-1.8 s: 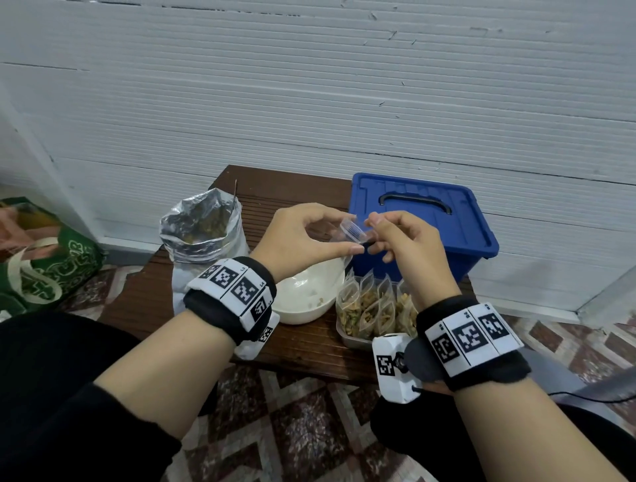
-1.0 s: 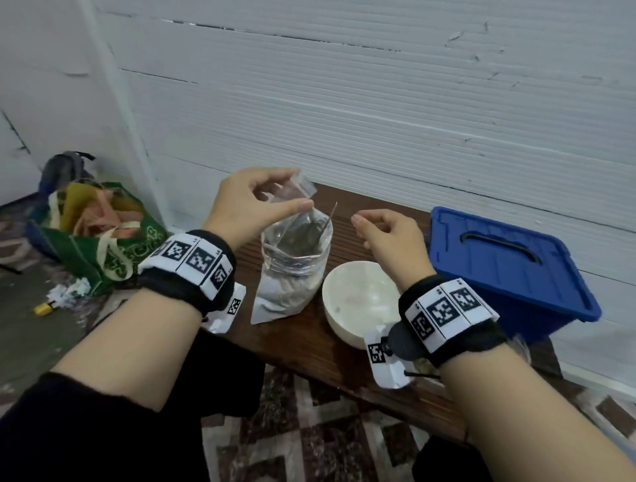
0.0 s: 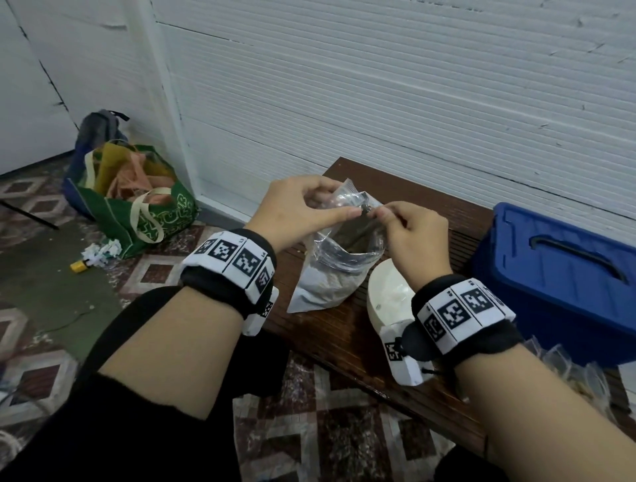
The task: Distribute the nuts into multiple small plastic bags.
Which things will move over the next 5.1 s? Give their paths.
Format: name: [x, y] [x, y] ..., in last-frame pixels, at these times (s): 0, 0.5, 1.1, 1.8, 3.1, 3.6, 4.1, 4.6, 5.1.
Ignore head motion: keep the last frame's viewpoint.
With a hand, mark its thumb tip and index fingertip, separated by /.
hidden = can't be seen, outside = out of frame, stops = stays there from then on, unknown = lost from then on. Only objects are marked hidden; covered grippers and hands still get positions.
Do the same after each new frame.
small clear zip bag: [338, 204] [321, 197] [330, 209] [320, 198] [320, 196] [338, 206] [321, 193] stops
long metal spoon: [372, 217] [389, 220] [391, 188] [422, 167] [404, 208] [396, 180] [427, 151] [367, 206] [376, 225]
left hand: [359, 219]/[348, 193] [350, 207]/[337, 174] [362, 227]/[354, 188] [346, 196]/[333, 181] [344, 211]/[338, 181] [361, 224]/[355, 189] [348, 194]/[335, 183] [349, 199]/[335, 187] [349, 200]/[335, 186]
right hand: [380, 210]/[368, 218] [444, 192]/[422, 200] [456, 147]/[432, 159] [484, 125]/[463, 128] [469, 180]/[444, 187] [454, 139]/[428, 149] [508, 116]/[487, 122] [375, 203]/[365, 204] [391, 202]/[376, 216]

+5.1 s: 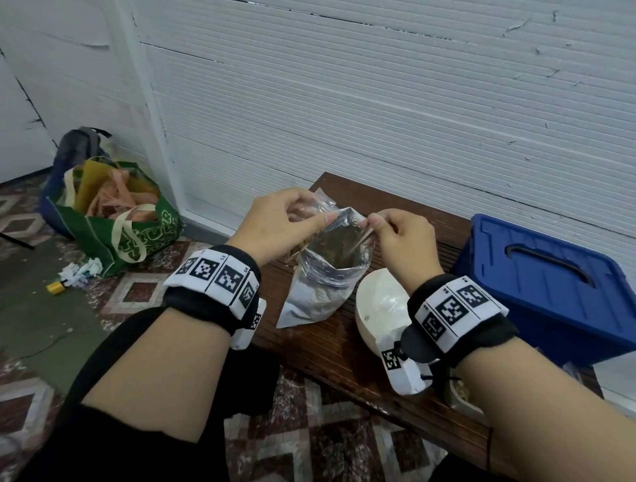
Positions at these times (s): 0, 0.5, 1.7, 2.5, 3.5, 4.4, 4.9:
small clear zip bag: [309, 213] [309, 211] [310, 208] [315, 203] [498, 298] [609, 371] [589, 384]
long metal spoon: [362, 238] [380, 234] [399, 166] [368, 224] [373, 222] stops
left hand: [335, 216]/[321, 202] [334, 217]/[323, 204] [336, 216]/[323, 202] [339, 193]/[333, 174] [498, 280]/[496, 261] [605, 352]/[587, 337] [586, 382]/[567, 357]
right hand: [375, 216]/[361, 230] [431, 204]/[412, 217] [464, 127]/[442, 133] [368, 214]/[371, 222] [548, 252]/[522, 263] outside outside/[635, 347]

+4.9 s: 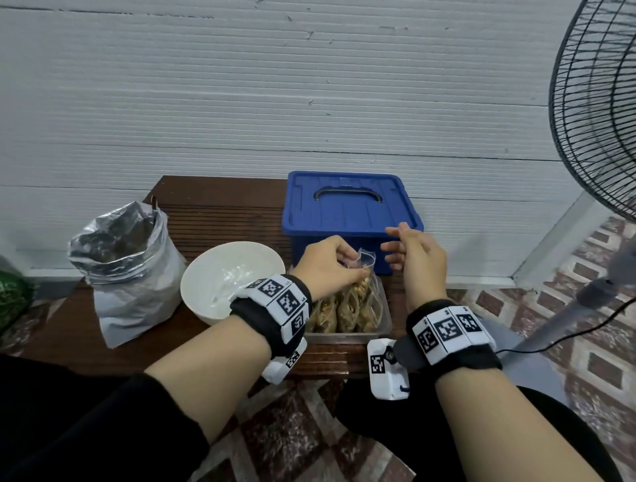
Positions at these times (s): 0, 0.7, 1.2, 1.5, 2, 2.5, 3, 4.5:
small clear zip bag: hidden hidden hidden [237, 288] [230, 261] [286, 222] [295, 232] [144, 184]
left hand: [370, 273]/[357, 260] [277, 241]/[272, 245] [253, 297]/[249, 278] [252, 270]/[243, 269] [229, 247]/[230, 255] [266, 216]/[263, 210] [304, 247]/[271, 190] [173, 184]/[158, 153]
right hand: [403, 227]/[386, 232] [377, 216]/[362, 225] [337, 207]/[326, 217] [334, 207]/[323, 216] [329, 210]/[319, 220] [309, 218]/[313, 214] [317, 232]/[313, 235] [235, 203]/[227, 208]

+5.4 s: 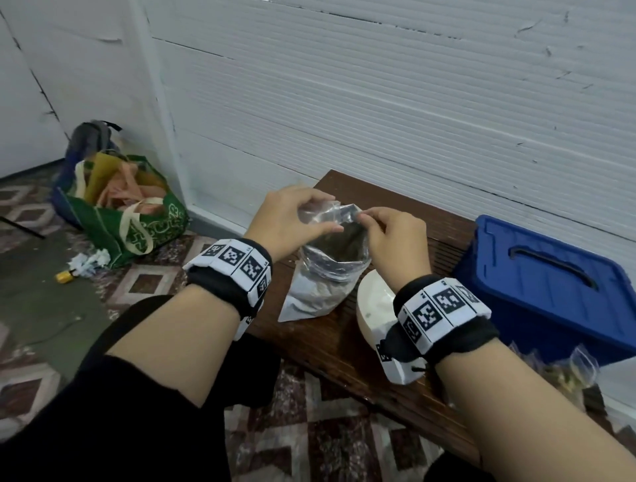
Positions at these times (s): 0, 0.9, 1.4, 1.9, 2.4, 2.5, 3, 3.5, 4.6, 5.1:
small clear zip bag: [318, 212] [326, 210] [324, 203] [327, 212] [330, 203] [329, 199] [321, 195] [322, 197] [332, 213] [332, 216]
long metal spoon: [359, 220] [370, 241] [394, 222] [401, 195] [391, 170] [405, 161] [359, 227] [361, 241] [392, 200] [386, 188]
left hand: [340, 232]/[334, 203] [346, 221]/[336, 199] [344, 211]/[337, 197] [350, 226]/[346, 204] [356, 214]/[346, 204] [346, 205]/[338, 201] [342, 197]/[337, 198] [343, 199]/[337, 199] [354, 229]/[345, 208] [351, 235]/[345, 205]
right hand: [363, 213]/[356, 216] [404, 212]/[386, 221] [454, 200]/[429, 208] [466, 161]/[441, 170] [439, 131]/[423, 132] [465, 121]/[445, 123] [363, 206]/[356, 209] [384, 212]/[369, 222] [448, 172]/[424, 179] [437, 152]/[417, 158]

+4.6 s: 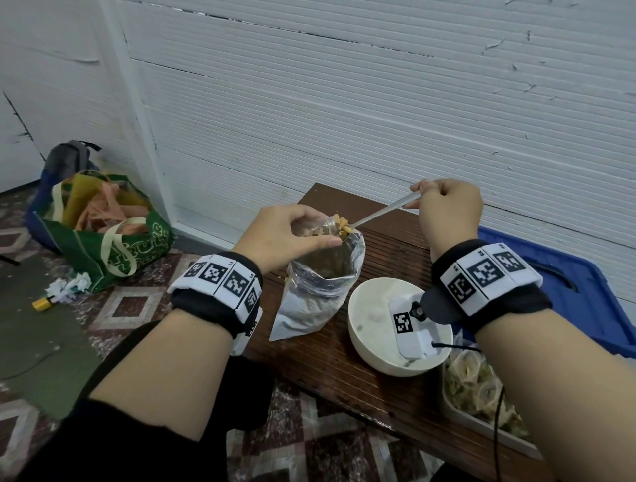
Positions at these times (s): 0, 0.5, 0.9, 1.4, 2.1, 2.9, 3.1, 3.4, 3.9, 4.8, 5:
small clear zip bag: [319, 231] [320, 233] [308, 223] [305, 220] [306, 222] [312, 230] [318, 231] [317, 228] [308, 215] stops
long metal spoon: [378, 214] [371, 203] [397, 199] [337, 257] [363, 250] [380, 213] [373, 210] [364, 199] [396, 195] [357, 235] [354, 237]
left hand: [342, 245]/[332, 224] [340, 251]/[332, 221] [329, 236]/[321, 213] [325, 231]/[316, 212] [328, 233]/[320, 212] [331, 251]/[327, 221] [336, 253]/[331, 220] [343, 245]/[334, 218] [329, 226]/[313, 205] [328, 228]/[311, 206] [330, 226]/[316, 204]
right hand: [429, 185]/[408, 192] [418, 167]/[399, 173] [458, 163]/[438, 165] [336, 245]/[329, 249] [410, 222]/[393, 238] [441, 185]/[416, 192] [427, 179]/[403, 187] [411, 164]/[393, 168] [470, 166]/[450, 167] [358, 232]/[354, 238] [350, 228]/[355, 234]

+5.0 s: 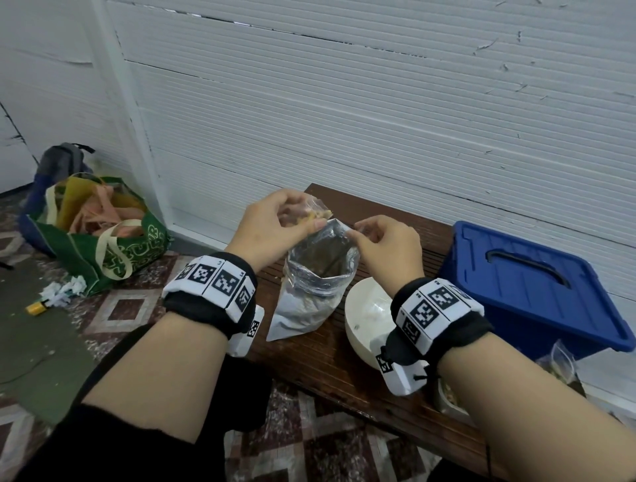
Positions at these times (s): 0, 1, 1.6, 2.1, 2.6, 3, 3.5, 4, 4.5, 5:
small clear zip bag: [306, 214] [476, 294] [537, 346] [525, 355] [516, 359] stops
small clear zip bag: hidden hidden hidden hidden hidden hidden hidden [394, 329] [467, 276] [495, 305]
left hand: [325, 225]/[311, 203] [481, 282]/[475, 265] [539, 332]/[520, 316] [529, 346]/[512, 324] [520, 359]/[506, 326] [493, 299]/[470, 308] [407, 350]/[390, 312] [401, 316]/[399, 313] [458, 271]/[447, 276] [521, 348]/[487, 253]
right hand: [346, 227]/[350, 233] [557, 263]/[529, 270] outside/[609, 321] outside/[612, 318] outside/[613, 321] [604, 312]/[578, 313] [570, 296]/[544, 300] [561, 297]/[533, 297] [511, 301]/[505, 298] [533, 308]/[527, 296]

